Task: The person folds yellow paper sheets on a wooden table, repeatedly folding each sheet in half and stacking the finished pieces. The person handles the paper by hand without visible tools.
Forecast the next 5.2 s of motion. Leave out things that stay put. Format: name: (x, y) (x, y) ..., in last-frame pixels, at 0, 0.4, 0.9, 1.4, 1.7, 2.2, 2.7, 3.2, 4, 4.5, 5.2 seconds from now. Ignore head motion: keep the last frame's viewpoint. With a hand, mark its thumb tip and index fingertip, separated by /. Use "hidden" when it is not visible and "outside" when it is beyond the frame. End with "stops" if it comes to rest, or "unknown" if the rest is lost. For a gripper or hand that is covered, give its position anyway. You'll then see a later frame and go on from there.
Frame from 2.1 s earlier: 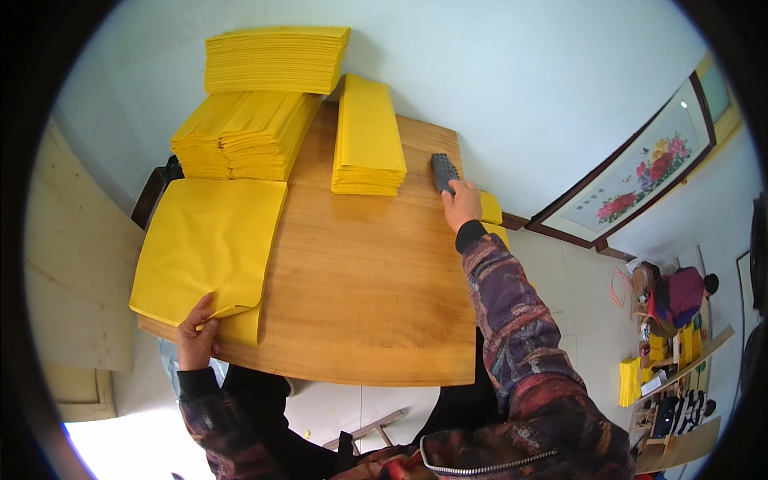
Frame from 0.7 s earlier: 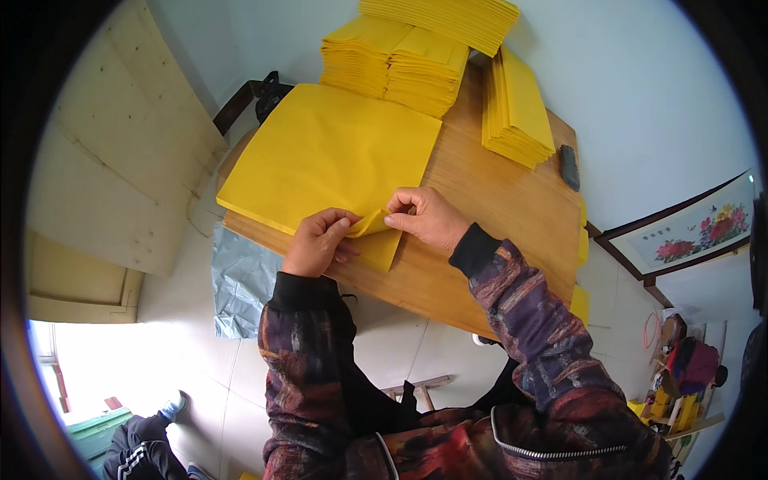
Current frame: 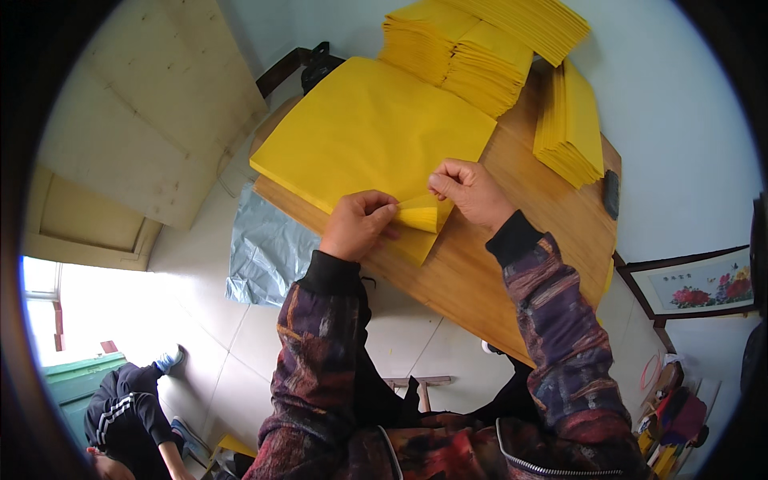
right hand: (431, 178)/(434, 188) (437, 226)/(447, 217) (436, 226)/(441, 225) (429, 209)/(433, 208) (433, 212)/(437, 193) (429, 225)/(435, 220) (428, 217)/(432, 202) (429, 226)/(432, 223) (428, 217)/(437, 216) (427, 213)/(435, 209) (429, 225)/(432, 218)

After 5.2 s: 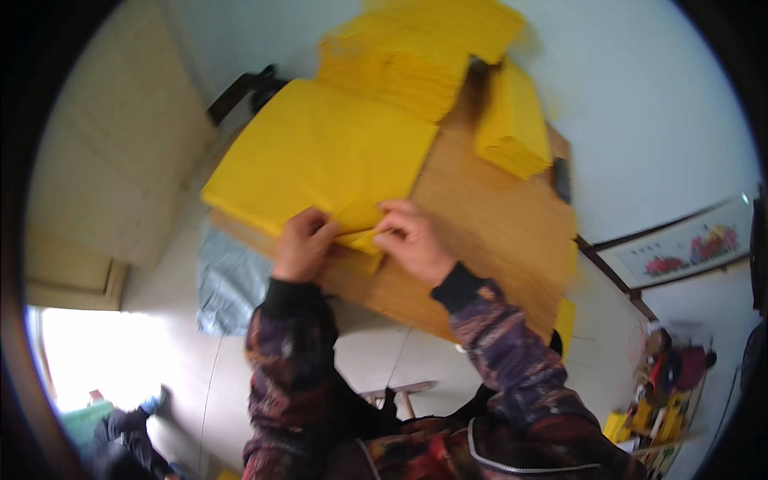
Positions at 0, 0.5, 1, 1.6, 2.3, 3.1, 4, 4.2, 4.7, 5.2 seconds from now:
right hand: (377, 238)/(379, 231) (556, 193)/(564, 187) (511, 221)/(511, 221) (382, 235)/(390, 231) (387, 232)/(391, 214) (381, 230)/(384, 217) (376, 226)/(386, 219) (377, 224)/(381, 206) (384, 236)/(390, 233) (379, 234)/(388, 226)

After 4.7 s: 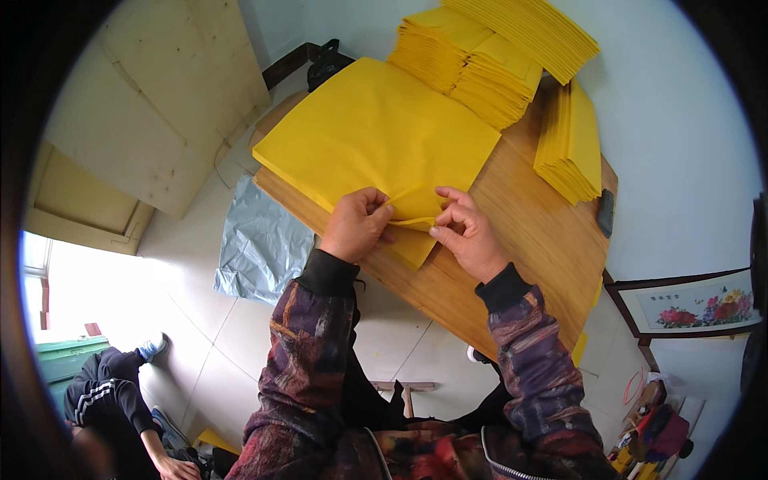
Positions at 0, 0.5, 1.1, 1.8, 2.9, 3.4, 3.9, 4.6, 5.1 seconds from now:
right hand: (432, 231)/(439, 229) (428, 227)/(439, 222) (427, 217)/(439, 212) (428, 226)/(436, 224) (434, 221)/(439, 213) (428, 222)/(436, 220) (426, 217)/(434, 208) (429, 222)/(436, 219) (522, 227)/(526, 237)

